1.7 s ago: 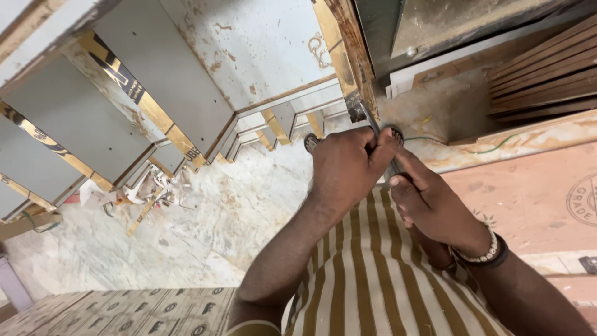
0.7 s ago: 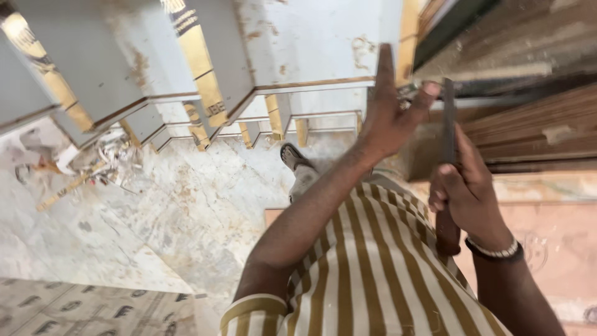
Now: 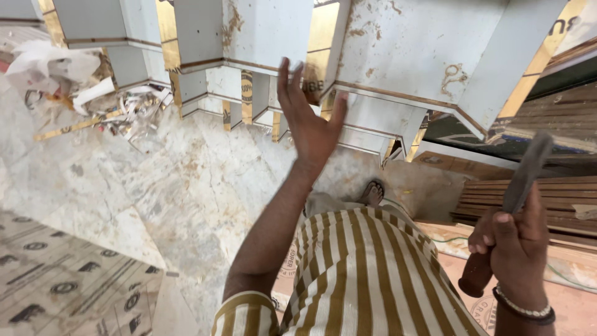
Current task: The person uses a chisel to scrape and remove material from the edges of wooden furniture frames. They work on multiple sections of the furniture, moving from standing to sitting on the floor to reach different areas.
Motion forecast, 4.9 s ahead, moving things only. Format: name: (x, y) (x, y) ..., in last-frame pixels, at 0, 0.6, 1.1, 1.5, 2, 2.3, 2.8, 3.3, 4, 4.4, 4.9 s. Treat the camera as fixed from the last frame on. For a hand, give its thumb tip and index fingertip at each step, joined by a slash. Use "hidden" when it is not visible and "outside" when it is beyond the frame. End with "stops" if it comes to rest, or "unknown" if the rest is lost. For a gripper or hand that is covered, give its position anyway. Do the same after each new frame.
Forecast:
chisel with wooden handle: (510, 205) (381, 190) (369, 174) (362, 161) (382, 152) (389, 149) (395, 156) (394, 150) (383, 185) (369, 191) (369, 189)
left hand: (350, 98)/(313, 69) (346, 139)/(325, 85) (343, 138)/(319, 83) (349, 126)/(307, 82) (320, 123)/(293, 103) (320, 119)/(291, 110) (311, 114)/(288, 105) (323, 127)/(289, 104) (341, 169)/(349, 166) (366, 177)/(365, 190) (371, 172)/(369, 179)
right hand: (500, 210)/(524, 168) (374, 194)/(394, 161) (360, 178)/(366, 146) (357, 170)/(355, 136) (378, 152)/(374, 123) (385, 152)/(383, 121) (388, 160)/(390, 128) (384, 156)/(391, 123) (372, 187)/(398, 163) (368, 193)/(383, 180) (374, 202)/(382, 190)

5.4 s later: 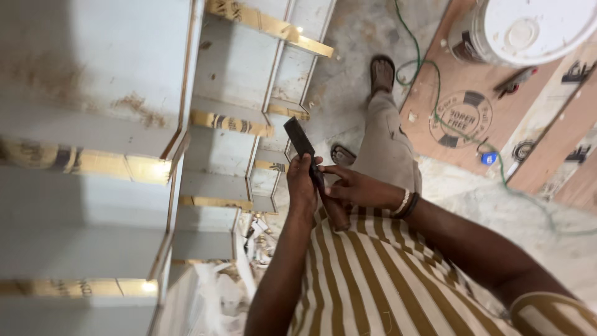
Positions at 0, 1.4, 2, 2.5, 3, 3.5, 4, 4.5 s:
chisel with wooden handle: (316, 175) (297, 187) (303, 194) (334, 144) (346, 122) (364, 89) (403, 66) (423, 134)
left hand: (306, 156)/(310, 154) outside (63, 305)/outside (73, 310)/outside unknown
right hand: (326, 190)/(320, 171) (309, 202)/(301, 190) (312, 210)/(303, 196) (338, 165)/(329, 150) (350, 141)/(339, 128) (367, 113)/(355, 100) (388, 121)/(383, 85) (424, 182)/(440, 140)

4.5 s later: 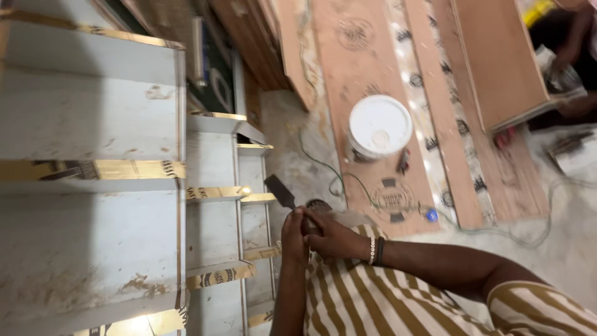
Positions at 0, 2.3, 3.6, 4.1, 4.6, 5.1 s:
chisel with wooden handle: (294, 208) hidden (293, 303) (288, 303) (292, 320) (282, 293)
white lidded bucket: (380, 129) (377, 197) (314, 248) (305, 265) (314, 277) (313, 309)
left hand: (298, 211)/(304, 209) (367, 194)/(348, 186) (302, 279)/(292, 277) (305, 293)/(300, 295) (313, 304)/(298, 321) (287, 297)/(282, 296)
right hand: (308, 238)/(300, 206) (340, 187)/(341, 184) (352, 252)/(347, 237) (282, 255)/(282, 244) (301, 295)/(292, 279) (303, 305)/(294, 302)

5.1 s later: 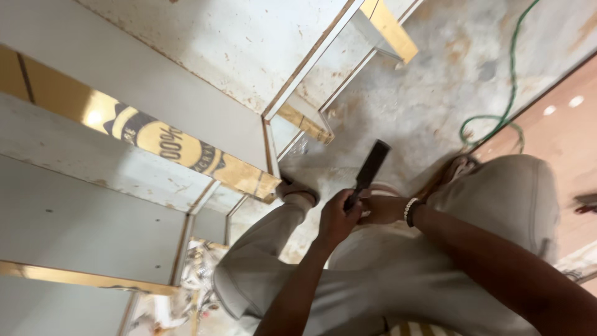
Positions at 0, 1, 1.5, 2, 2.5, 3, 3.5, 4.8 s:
chisel with wooden handle: (356, 193) (384, 133) (391, 131) (403, 122) (392, 122) (378, 145) (363, 160) (365, 147)
left hand: (358, 204)/(352, 195) (290, 145)/(234, 134) (297, 145)/(242, 145) (286, 143)/(253, 135) (221, 208)/(195, 207) (221, 222)/(204, 211) (229, 234)/(208, 214) (249, 142)/(249, 148)
right hand: (358, 227)/(350, 207) (374, 135)/(366, 133) (382, 132)/(376, 131) (391, 125)/(387, 123) (384, 127)/(379, 124) (369, 147)/(365, 146) (360, 163)/(355, 165) (358, 153)/(356, 151)

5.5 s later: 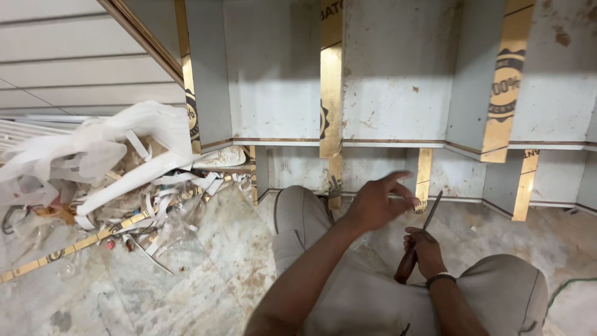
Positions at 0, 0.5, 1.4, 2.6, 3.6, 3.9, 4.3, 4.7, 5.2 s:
chisel with wooden handle: (422, 233) (426, 226) (436, 211) (441, 194) (432, 225) (431, 221) (446, 229) (448, 234) (467, 252)
left hand: (403, 197)/(388, 174) (340, 98)/(317, 64) (528, 103)/(459, 76) outside outside outside (500, 113)/(448, 91) (508, 148)/(468, 115) (439, 239)/(445, 241)
right hand: (415, 230)/(407, 227) (416, 225)/(411, 221) (425, 208)/(418, 205) (426, 182)/(420, 186) (447, 201)/(437, 197) (441, 206)/(433, 201) (441, 226)/(435, 220) (439, 234)/(432, 229) (462, 247)/(451, 247)

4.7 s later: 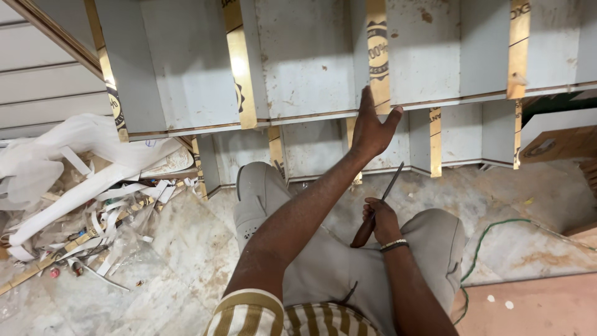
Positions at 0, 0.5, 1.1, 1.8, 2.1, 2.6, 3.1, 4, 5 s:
chisel with wooden handle: (381, 203) (387, 212) (345, 198) (345, 190) (349, 182) (352, 180) (353, 168) (356, 165) (351, 157)
left hand: (401, 110)/(366, 87) (363, 206)/(372, 208) (334, 216)/(347, 233) (335, 205)/(345, 241) (338, 199)/(347, 239) (343, 193)/(350, 230) (349, 183)/(357, 214) (351, 178)/(358, 212) (344, 173)/(359, 198)
right hand: (373, 205)/(367, 201) (382, 208)/(374, 211) (346, 186)/(334, 191) (347, 179)/(337, 190) (346, 178)/(339, 191) (353, 172)/(344, 184) (353, 158)/(344, 170) (356, 150)/(345, 162) (348, 141)/(339, 156)

